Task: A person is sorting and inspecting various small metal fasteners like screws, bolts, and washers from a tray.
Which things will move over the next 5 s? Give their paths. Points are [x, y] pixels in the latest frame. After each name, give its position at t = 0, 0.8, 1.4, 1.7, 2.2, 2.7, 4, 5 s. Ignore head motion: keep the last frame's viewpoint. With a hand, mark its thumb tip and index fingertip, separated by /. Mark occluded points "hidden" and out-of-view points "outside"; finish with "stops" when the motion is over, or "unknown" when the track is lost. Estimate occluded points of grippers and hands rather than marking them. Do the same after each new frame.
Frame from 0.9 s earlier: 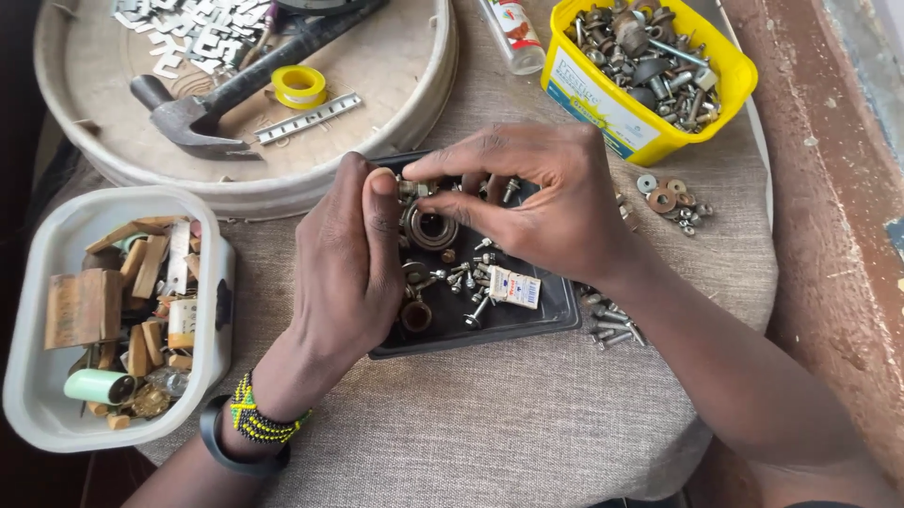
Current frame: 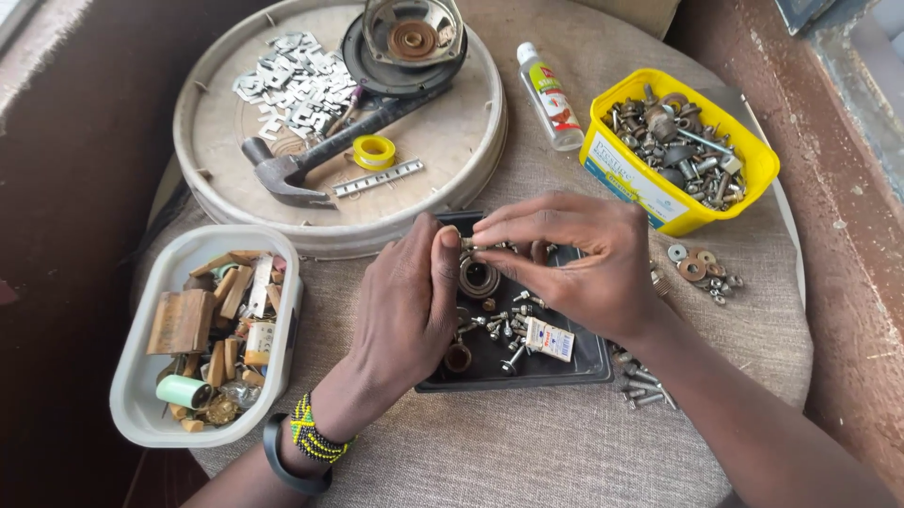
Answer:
left hand: [448, 239]/[440, 269] [452, 237]/[444, 273] [466, 243]/[454, 272] [471, 235]/[458, 284] [459, 228]/[453, 287] [459, 229]/[452, 290] [449, 232]/[431, 284] [447, 232]/[433, 285]
right hand: [475, 250]/[476, 239] [477, 263]/[478, 236] [484, 258]/[484, 236] [484, 267]/[479, 242] stops

